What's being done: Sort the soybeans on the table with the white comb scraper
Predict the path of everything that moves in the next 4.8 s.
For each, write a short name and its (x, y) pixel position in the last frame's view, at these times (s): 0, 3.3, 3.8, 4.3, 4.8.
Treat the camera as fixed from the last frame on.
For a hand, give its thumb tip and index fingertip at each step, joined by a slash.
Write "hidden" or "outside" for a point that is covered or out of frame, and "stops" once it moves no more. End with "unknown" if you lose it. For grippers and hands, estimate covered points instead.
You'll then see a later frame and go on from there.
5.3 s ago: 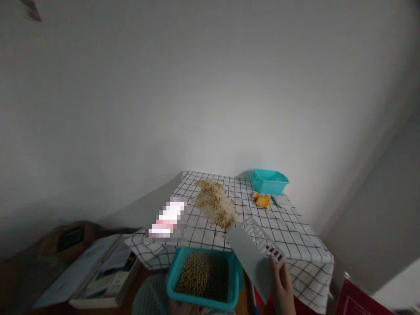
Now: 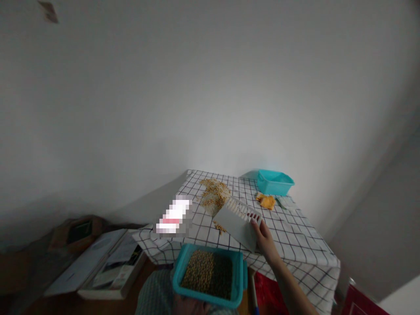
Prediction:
white comb scraper: (238, 222) (248, 207) (248, 214) (248, 217) (248, 218)
right hand: (255, 222)/(249, 216) (264, 209)/(258, 202) (265, 213)/(259, 207) (265, 215)/(259, 209) (265, 216)/(260, 210)

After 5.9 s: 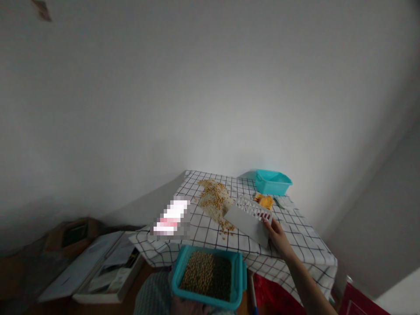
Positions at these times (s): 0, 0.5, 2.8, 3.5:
white comb scraper: (249, 222) (252, 225) (257, 234) (255, 235)
right hand: (265, 220)/(260, 215) (268, 222)/(262, 218) (275, 232)/(269, 225) (274, 234)/(267, 226)

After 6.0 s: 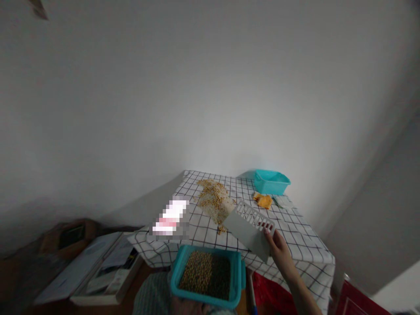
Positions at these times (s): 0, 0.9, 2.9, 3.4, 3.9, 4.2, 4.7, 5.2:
white comb scraper: (249, 230) (240, 229) (247, 230) (241, 232) (241, 233) (239, 233) (238, 228) (243, 223)
right hand: (266, 231)/(260, 225) (258, 229)/(251, 222) (263, 228)/(258, 223) (259, 230)/(253, 225) (259, 231)/(254, 225) (257, 231)/(251, 225) (256, 229)/(249, 223) (259, 224)/(253, 218)

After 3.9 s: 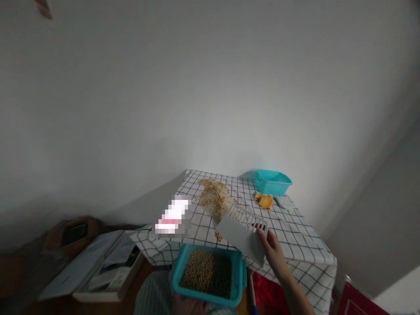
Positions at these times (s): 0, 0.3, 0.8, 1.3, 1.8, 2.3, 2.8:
white comb scraper: (242, 233) (241, 233) (239, 227) (245, 223) (246, 220) (244, 221) (241, 221)
right hand: (260, 231)/(255, 225) (259, 231)/(253, 225) (257, 229)/(251, 223) (260, 224)/(255, 218) (261, 220)/(257, 216) (258, 221)/(254, 216) (256, 222)/(251, 217)

